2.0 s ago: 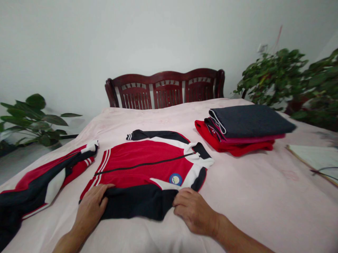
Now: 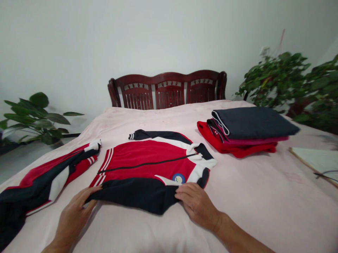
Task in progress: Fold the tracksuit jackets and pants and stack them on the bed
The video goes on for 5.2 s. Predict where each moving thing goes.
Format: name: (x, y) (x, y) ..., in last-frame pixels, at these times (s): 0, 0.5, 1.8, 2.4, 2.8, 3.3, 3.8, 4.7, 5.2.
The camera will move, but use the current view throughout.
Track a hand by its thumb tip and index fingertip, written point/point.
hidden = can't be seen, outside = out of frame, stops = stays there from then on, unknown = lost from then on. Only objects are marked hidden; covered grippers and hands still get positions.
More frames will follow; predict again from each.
right hand: (183, 197)/(175, 197) (183, 174)/(183, 179) (211, 171)/(201, 167) (209, 170)/(202, 169) (211, 166)/(207, 168) (198, 165)/(203, 170) (200, 165)/(204, 169) (175, 164)/(179, 164) (175, 164)/(176, 162)

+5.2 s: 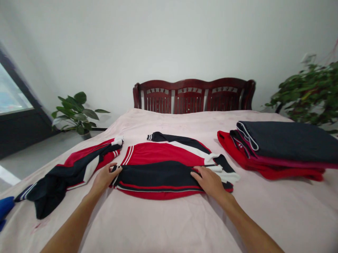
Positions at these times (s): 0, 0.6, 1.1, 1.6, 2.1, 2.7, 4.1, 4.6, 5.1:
left hand: (122, 166)/(119, 165) (121, 173)/(123, 170) (116, 173)/(115, 176) (120, 171)/(117, 173) (113, 173)/(110, 176) (115, 172)/(115, 166) (128, 181)/(129, 170) (124, 181)/(122, 170) (124, 181)/(122, 170)
right hand: (192, 172)/(194, 169) (194, 172)/(193, 174) (193, 171)/(194, 173) (193, 171)/(194, 172) (193, 172)/(198, 175) (206, 169)/(208, 174) (186, 185)/(185, 172) (203, 182)/(202, 172) (203, 181)/(201, 171)

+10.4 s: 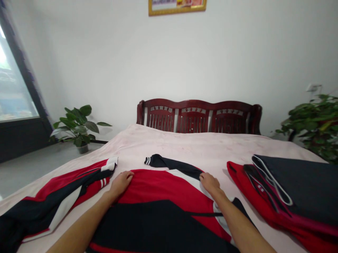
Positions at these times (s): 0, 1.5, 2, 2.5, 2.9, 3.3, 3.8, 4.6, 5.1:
red, navy and white tracksuit jacket: (165, 205) (166, 216) (170, 216) (170, 217) (170, 216) (169, 216) (169, 216) (168, 219) (166, 216)
left hand: (132, 175)/(134, 174) (157, 197)/(160, 193) (178, 173)/(179, 177) (170, 162)/(174, 166) (154, 163)/(157, 157) (133, 176)/(132, 176) (144, 162)/(143, 163) (120, 191)/(119, 187) (118, 186)/(114, 177)
right hand: (201, 176)/(200, 175) (196, 178)/(194, 178) (203, 187)/(196, 178) (203, 190)/(198, 183) (200, 186)/(201, 189) (198, 191)/(200, 191) (185, 209)/(183, 202) (201, 201)/(193, 200) (204, 187)/(202, 183)

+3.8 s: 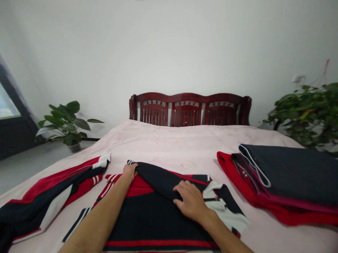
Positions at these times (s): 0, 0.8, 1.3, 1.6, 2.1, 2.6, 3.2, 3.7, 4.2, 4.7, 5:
red, navy and white tracksuit jacket: (163, 206) (161, 208) (160, 206) (161, 206) (158, 207) (158, 205) (159, 208) (158, 213) (160, 212) (157, 226) (157, 227)
left hand: (138, 157)/(136, 158) (114, 186)/(112, 183) (112, 182)/(106, 173) (111, 183)/(109, 173) (134, 185)/(134, 176) (133, 189)/(133, 180) (114, 221)/(116, 203) (82, 229)/(76, 217) (90, 216)/(80, 227) (69, 239)/(61, 248) (109, 217)/(111, 203)
right hand: (177, 198)/(175, 192) (192, 190)/(184, 189) (196, 177)/(194, 173) (168, 191)/(166, 179) (157, 196)/(159, 183) (182, 198)/(186, 185) (213, 217)/(212, 202) (215, 237)/(209, 224) (215, 238)/(200, 227) outside (186, 242)/(181, 219)

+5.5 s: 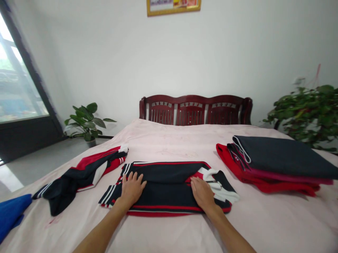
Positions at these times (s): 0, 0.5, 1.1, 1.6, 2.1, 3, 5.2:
left hand: (145, 180)/(143, 174) (140, 170)/(141, 166) (140, 170)/(139, 164) (144, 172)/(144, 164) (139, 191)/(141, 179) (107, 187)/(108, 185) (137, 159)/(138, 160)
right hand: (192, 181)/(190, 177) (170, 172)/(172, 167) (193, 167)/(196, 161) (176, 178)/(178, 169) (176, 190)/(178, 178) (197, 189)/(198, 180) unknown

